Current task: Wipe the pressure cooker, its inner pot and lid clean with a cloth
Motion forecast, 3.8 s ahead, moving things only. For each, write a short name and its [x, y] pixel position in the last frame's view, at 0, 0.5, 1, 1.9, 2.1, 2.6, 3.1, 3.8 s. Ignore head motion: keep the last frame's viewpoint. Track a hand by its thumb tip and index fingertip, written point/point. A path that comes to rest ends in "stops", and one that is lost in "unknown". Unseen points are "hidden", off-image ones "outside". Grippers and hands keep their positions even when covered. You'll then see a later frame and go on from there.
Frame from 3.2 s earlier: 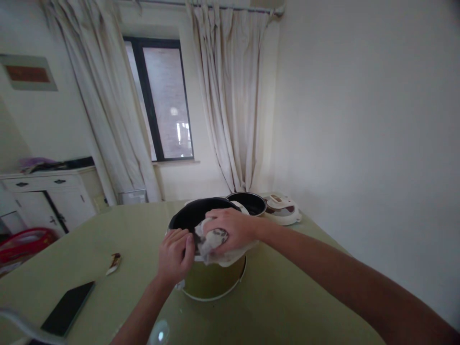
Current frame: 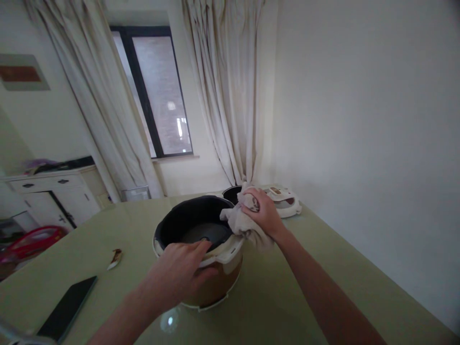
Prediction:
beige patterned cloth: [244, 220] [241, 225] [230, 265] [174, 308] [187, 313] [238, 210] [224, 213] [189, 223]
left hand: [210, 267]/[207, 249] [196, 265]/[195, 246] [194, 259]/[195, 242] [195, 258]/[195, 245] [198, 258]/[195, 244] [193, 267]/[193, 245] [199, 263]/[191, 250] [124, 250]/[154, 226]
right hand: [242, 206]/[243, 197] [245, 216]/[248, 210] [231, 265]/[242, 244] [140, 340]/[149, 328] outside/[178, 337] [237, 214]/[238, 206] [216, 216]/[215, 201] [190, 221]/[175, 227]

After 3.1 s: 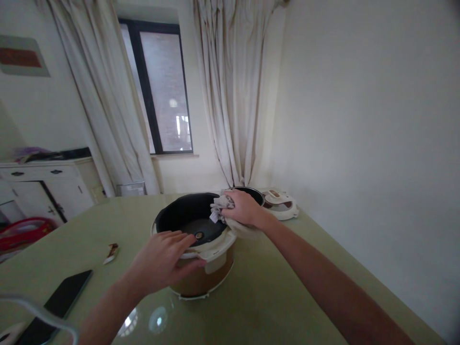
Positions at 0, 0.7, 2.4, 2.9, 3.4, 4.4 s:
gold and white pressure cooker body: [196, 246] [198, 250] [214, 251] [214, 249] [212, 250] [209, 250]
beige patterned cloth: [227, 212] [192, 220] [202, 223] [212, 226] [225, 229] [215, 220]
left hand: [203, 260]/[194, 247] [128, 244]/[156, 222] [189, 206]/[195, 200] [188, 206]/[192, 200] [220, 223]/[219, 196] [215, 213]/[219, 216]
right hand: [219, 215]/[219, 200] [193, 218]/[178, 223] [200, 220]/[199, 223] unknown

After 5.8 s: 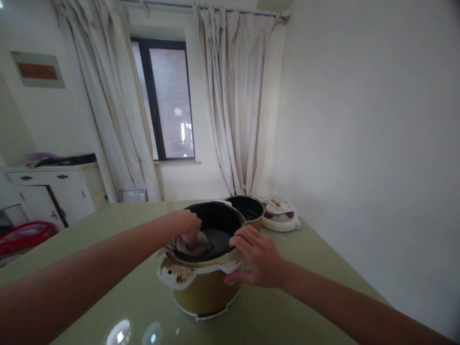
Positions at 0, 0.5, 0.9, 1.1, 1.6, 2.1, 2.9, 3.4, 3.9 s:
beige patterned cloth: [190, 243] [219, 208] [222, 202] [254, 226] [222, 205] [215, 221] [215, 232] [194, 247] [186, 246]
left hand: [188, 245]/[190, 237] [228, 205]/[224, 196] [235, 197]/[231, 192] [260, 228]/[260, 218] [216, 215]/[226, 207] [208, 222]/[214, 224] [225, 220]/[222, 218] [215, 252]/[217, 249] [198, 243]/[197, 237]

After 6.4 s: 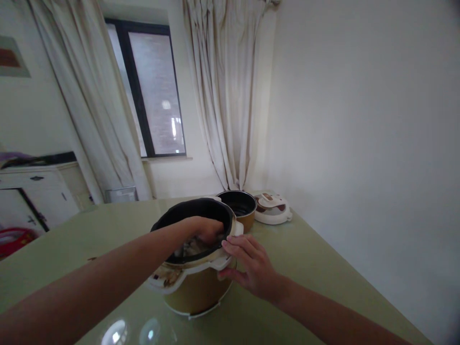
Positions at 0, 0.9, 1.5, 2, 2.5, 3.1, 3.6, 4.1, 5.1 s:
gold and white pressure cooker body: [194, 262] [193, 263] [194, 263] [192, 263] [195, 263] [190, 271] [190, 271] [190, 271] [180, 259]
beige patterned cloth: [194, 246] [207, 236] [202, 221] [205, 226] [208, 232] [209, 217] [243, 223] [275, 270] [233, 251]
left hand: [215, 247]/[220, 242] [213, 234]/[217, 240] [208, 220]/[212, 220] unknown
right hand: [219, 277]/[222, 245] [218, 278]/[221, 244] [219, 279]/[221, 244] [220, 278]/[221, 243] [224, 274]/[221, 243] [239, 251]/[233, 226] [289, 239]/[311, 198] [303, 283]/[273, 221] [236, 246]/[242, 235]

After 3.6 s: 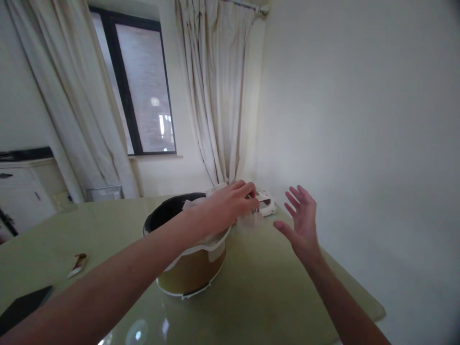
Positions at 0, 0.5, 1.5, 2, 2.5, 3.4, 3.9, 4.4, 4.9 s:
gold and white pressure cooker body: [188, 249] [188, 249] [175, 245] [175, 243] [173, 242] [171, 239] stops
beige patterned cloth: [231, 210] [257, 244] [223, 239] [220, 238] [209, 277] [162, 296] [212, 271] [218, 266] [215, 272]
left hand: [241, 208]/[260, 210] [264, 227]/[271, 213] [193, 253]/[185, 240] [186, 254]/[191, 231] [197, 220]/[192, 232] [200, 224]/[193, 232] [203, 216]/[193, 233] [209, 228]/[193, 232] [214, 228]/[201, 227]
right hand: [269, 221]/[288, 188] [277, 249]/[257, 208] [226, 234]/[231, 225] [218, 236]/[227, 228] [204, 279]/[208, 259] [151, 315]/[143, 304] [212, 274]/[213, 254] [219, 236]/[220, 234] [218, 236]/[220, 236]

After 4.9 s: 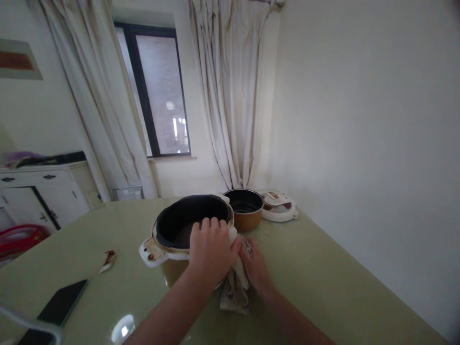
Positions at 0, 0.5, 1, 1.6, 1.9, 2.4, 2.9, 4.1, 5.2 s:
gold and white pressure cooker body: [193, 247] [194, 254] [188, 261] [187, 249] [191, 240] [188, 242] [186, 249] [185, 248] [176, 261]
beige patterned cloth: [236, 281] [244, 257] [239, 247] [233, 244] [224, 273] [219, 264] [232, 254] [231, 249] [229, 267]
left hand: [236, 235]/[222, 233] [218, 255]/[220, 242] [193, 280]/[193, 257] [188, 260]/[186, 238] [206, 245]/[196, 234] [199, 250]/[192, 237] [182, 262]/[179, 247] [183, 262]/[177, 247] [144, 282]/[148, 261]
right hand: [239, 242]/[240, 241] [243, 235]/[245, 231] [239, 218]/[237, 215] [232, 223]/[234, 217] [227, 255]/[232, 244] [217, 278]/[215, 258] [229, 231]/[230, 224] [229, 227]/[227, 221] [215, 227]/[216, 230]

